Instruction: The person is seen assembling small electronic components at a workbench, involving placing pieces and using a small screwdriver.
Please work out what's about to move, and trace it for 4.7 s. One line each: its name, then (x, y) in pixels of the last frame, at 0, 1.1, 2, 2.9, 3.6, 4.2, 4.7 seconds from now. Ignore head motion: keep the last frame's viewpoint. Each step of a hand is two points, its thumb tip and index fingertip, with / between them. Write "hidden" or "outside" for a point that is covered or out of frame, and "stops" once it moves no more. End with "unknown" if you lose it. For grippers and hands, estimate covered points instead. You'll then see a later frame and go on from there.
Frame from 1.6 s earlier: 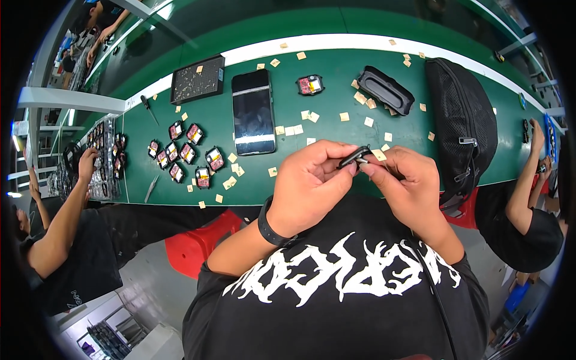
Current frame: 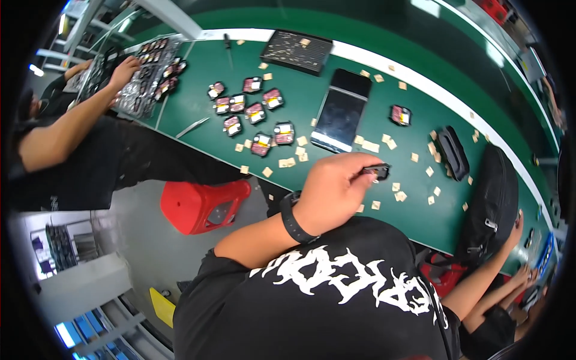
black watch case with red circuit board: (375, 172) (292, 102) stops
black watch case with red circuit board: hidden hidden (388, 187) (380, 165) (387, 173) (394, 176) (394, 178)
metal tweezers: hidden hidden hidden hidden (408, 230) (404, 201) hidden
left hand: (365, 182)/(372, 166) (287, 112)/(281, 98) (389, 186)/(398, 178) (378, 161)/(380, 156) (382, 177)/(375, 167) (387, 179)/(388, 164) (391, 181)/(393, 167)
right hand: (510, 205)/(515, 201) (499, 209)/(499, 206) (432, 196)/(432, 191) (423, 202)/(415, 209) (401, 204)/(407, 200) (401, 201)/(413, 201) (398, 202)/(406, 187)

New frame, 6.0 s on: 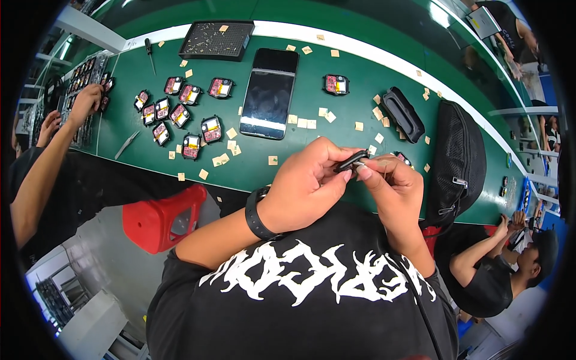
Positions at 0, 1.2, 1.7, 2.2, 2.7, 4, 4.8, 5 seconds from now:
black watch case with red circuit board: (351, 161) (359, 181) (259, 115) (221, 107) (225, 109) stops
black watch case with red circuit board: (401, 159) (401, 159) (404, 166) (393, 171) (356, 168) (349, 158) (349, 164) (344, 164)
metal tweezers: hidden hidden hidden hidden hidden (373, 178) (379, 191) (367, 189)
left hand: (343, 175)/(346, 161) (331, 192)/(362, 163) (253, 119)/(256, 100) (210, 101)/(202, 86) (351, 181)/(360, 151) (345, 167)/(351, 148) (347, 170)/(356, 152) (343, 170)/(350, 152)
right hand: (361, 171)/(361, 168) (388, 201)/(408, 169) (398, 175)/(410, 155) (383, 188)/(399, 160) (394, 186)/(397, 171) (360, 177)/(369, 178) (364, 189)/(373, 170) (358, 188)/(365, 171)

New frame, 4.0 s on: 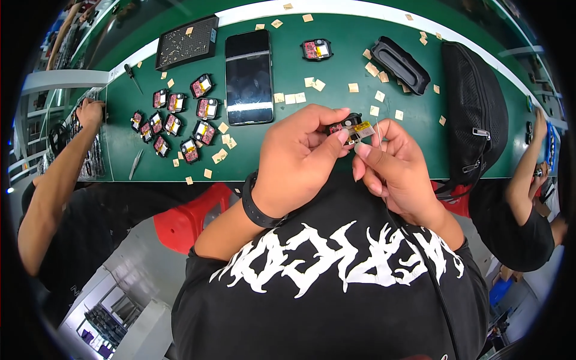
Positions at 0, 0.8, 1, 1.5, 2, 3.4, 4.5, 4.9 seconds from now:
black watch case with red circuit board: (347, 127) (347, 134) (343, 135) (349, 133) (355, 141) (364, 162) (354, 155) (358, 164)
metal tweezers: (378, 144) (386, 158) (373, 158) (363, 134) hidden (410, 211) (372, 193) (367, 194)
left hand: (342, 137)/(346, 116) (345, 141)/(351, 119) (342, 141)/(345, 121) (350, 142)/(352, 124) (347, 155)/(358, 131) (343, 180)/(367, 137) (327, 182)/(368, 144) (327, 185)/(370, 152)
right hand: (363, 146)/(374, 145) (370, 158)/(372, 137) (363, 158)/(365, 138) (366, 140)/(366, 135) (363, 138)/(380, 128) (400, 205)/(415, 190) (385, 201)/(390, 182) (383, 203)/(388, 189)

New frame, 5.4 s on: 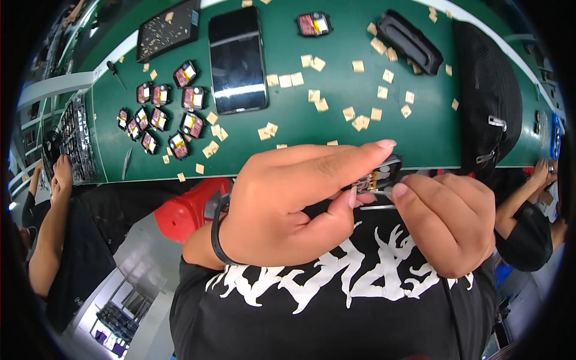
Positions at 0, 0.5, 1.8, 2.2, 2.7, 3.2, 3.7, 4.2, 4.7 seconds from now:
black watch case with red circuit board: (378, 175) (306, 148) (152, 99) (163, 101) (168, 109) (174, 118) stops
black watch case with red circuit board: hidden hidden hidden hidden (496, 79) (501, 75) (501, 75) (486, 69) (414, 56)
black watch case with red circuit board: hidden hidden hidden hidden hidden hidden (492, 103) (498, 95) (532, 132)
black watch case with red circuit board: hidden hidden hidden hidden hidden hidden (498, 86) (501, 89) (533, 119)
metal tweezers: (382, 193) (418, 134) hidden hidden hidden hidden hidden hidden hidden
left hand: (336, 191)/(383, 150) (300, 158)/(307, 131) (164, 104)/(159, 101) (180, 102)/(176, 96) (239, 88)/(235, 81) (319, 99)/(318, 91) (504, 80)/(509, 67) (482, 73)/(486, 64) (431, 89)/(427, 40)
right hand: (407, 194)/(413, 185) (420, 148)/(429, 135) (483, 80)/(485, 73) (486, 97)/(489, 86) (481, 79)/(487, 74) (477, 75)/(492, 68) (501, 96)/(521, 103) (492, 90)/(501, 94) (521, 126)/(531, 121)

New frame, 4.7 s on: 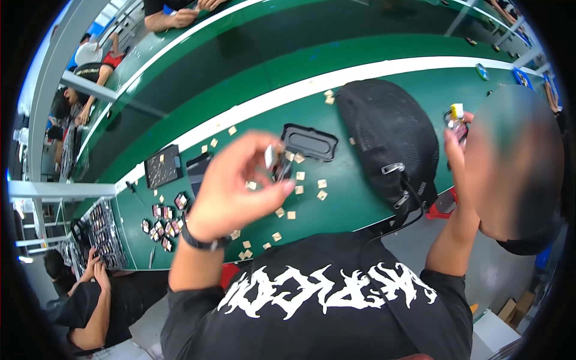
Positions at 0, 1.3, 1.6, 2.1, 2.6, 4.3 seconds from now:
black watch case with red circuit board: (280, 165) (255, 221) (258, 224) (260, 234) (263, 224) (223, 223)
black watch case with red circuit board: (459, 131) (290, 200) (290, 200) (290, 200) (290, 200) (296, 202)
black watch case with red circuit board: (454, 117) (268, 190) stops
left hand: (290, 185)/(282, 149) (257, 231)/(253, 208) (254, 235)/(256, 210) (255, 245)/(258, 216) (258, 235)/(261, 212) (223, 228)/(221, 211)
right hand: (445, 134)/(460, 117) (274, 237)/(283, 232) (275, 232)/(286, 225) (294, 238)/(263, 226) (283, 234)/(278, 225) (294, 208)/(286, 183)

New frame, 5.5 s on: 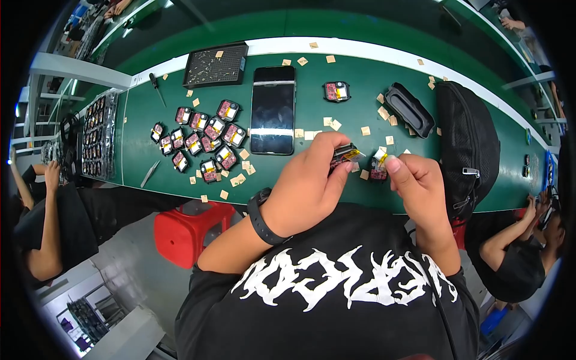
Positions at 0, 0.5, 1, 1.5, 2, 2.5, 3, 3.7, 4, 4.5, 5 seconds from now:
black watch case with red circuit board: (344, 156) (356, 170) (350, 177) (349, 180) (351, 174) (360, 170) (349, 182) (343, 182) (316, 180) (328, 183) (329, 181)
metal tweezers: hidden (380, 179) (364, 183) (380, 196) (365, 182) hidden hidden (350, 231) (368, 218) (341, 238) (326, 228)
left hand: (347, 167)/(344, 138) (338, 181)/(357, 139) (342, 185)/(359, 149) (337, 188)/(359, 148) (339, 184)/(352, 162) (348, 186)/(359, 155) (345, 191)/(359, 157) (329, 190)/(355, 168) (306, 182)/(328, 164) (318, 193)/(336, 161) (317, 194)/(334, 167)
right hand: (388, 165)/(388, 178) (368, 187)/(375, 179) (367, 190)/(377, 184) (364, 197)/(364, 184) (364, 190)/(366, 179) (362, 180)/(363, 177) (356, 179)/(368, 164) (358, 211)/(348, 201) (359, 207)/(352, 197) (347, 209)/(337, 198) (343, 212)/(334, 201)

